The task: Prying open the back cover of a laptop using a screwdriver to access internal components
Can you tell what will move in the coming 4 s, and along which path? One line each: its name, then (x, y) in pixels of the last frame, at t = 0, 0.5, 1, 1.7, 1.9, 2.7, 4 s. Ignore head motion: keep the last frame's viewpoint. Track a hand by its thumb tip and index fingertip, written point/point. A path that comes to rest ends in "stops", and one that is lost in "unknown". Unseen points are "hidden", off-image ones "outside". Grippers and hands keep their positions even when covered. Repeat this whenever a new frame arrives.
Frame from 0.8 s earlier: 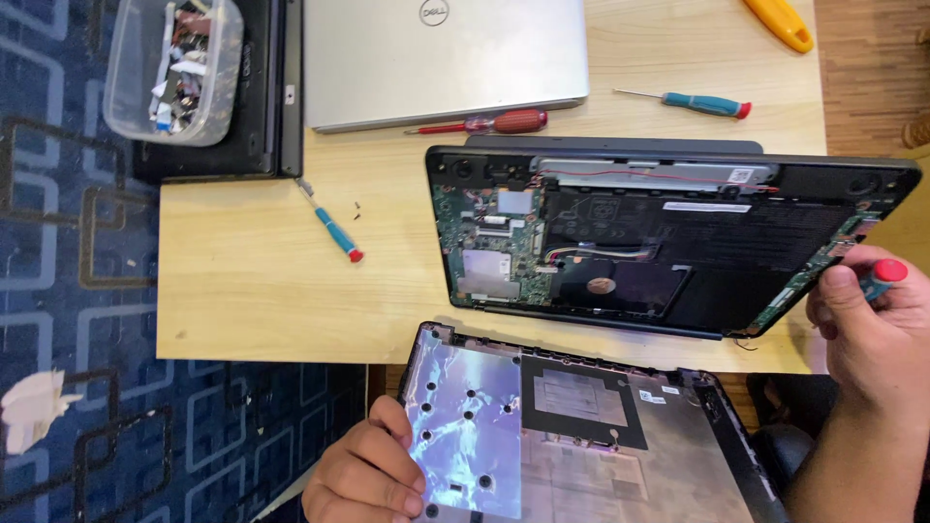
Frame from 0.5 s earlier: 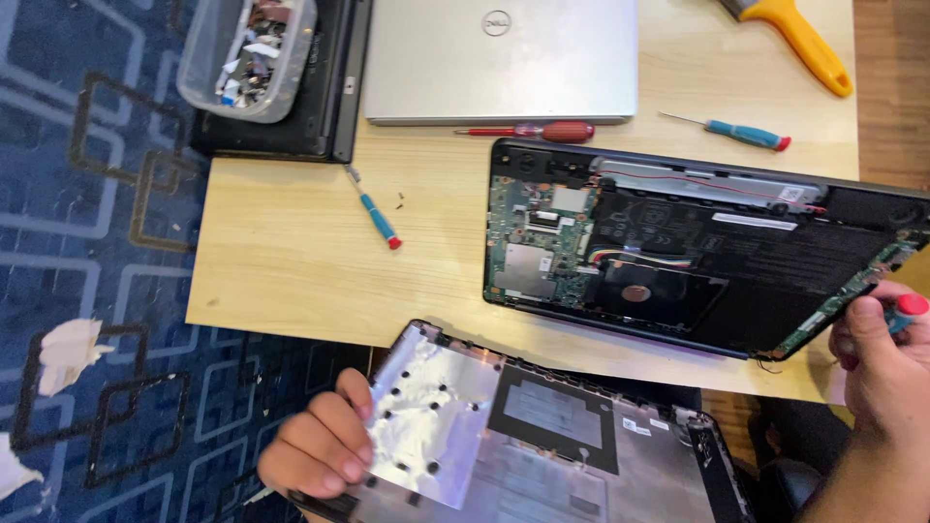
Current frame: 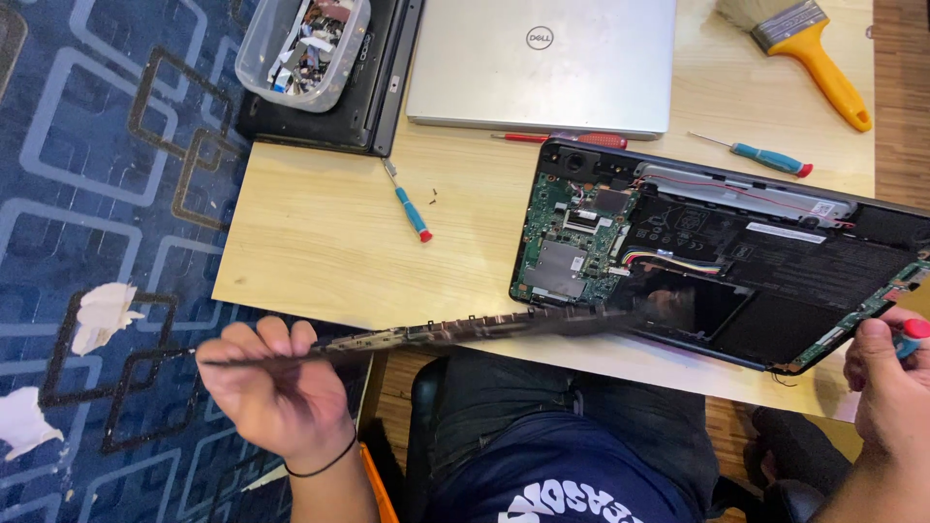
black laptop back cover: (443, 331) (330, 177) (342, 179) (303, 262) (304, 270) (317, 292) (331, 259)
black laptop with exposed internals: (712, 254) (711, 246) (714, 239) (708, 238) (692, 244) (649, 279) (639, 279)
teal screwdriver with red cap: (908, 340) hidden hidden (887, 306) (865, 282) (814, 288) (737, 102)
left hand: (253, 363)/(237, 362) (231, 323)/(234, 299) (237, 306)/(248, 285) (239, 395)/(237, 391) (254, 398)/(240, 407) (295, 425)/(277, 426) (381, 361)/(388, 364)
right hand: (874, 323)/(871, 320) (878, 318)/(874, 349) (879, 318)/(870, 334) (858, 289)/(857, 291) (831, 279)/(850, 225) (794, 298)/(799, 238) (762, 129)/(768, 126)

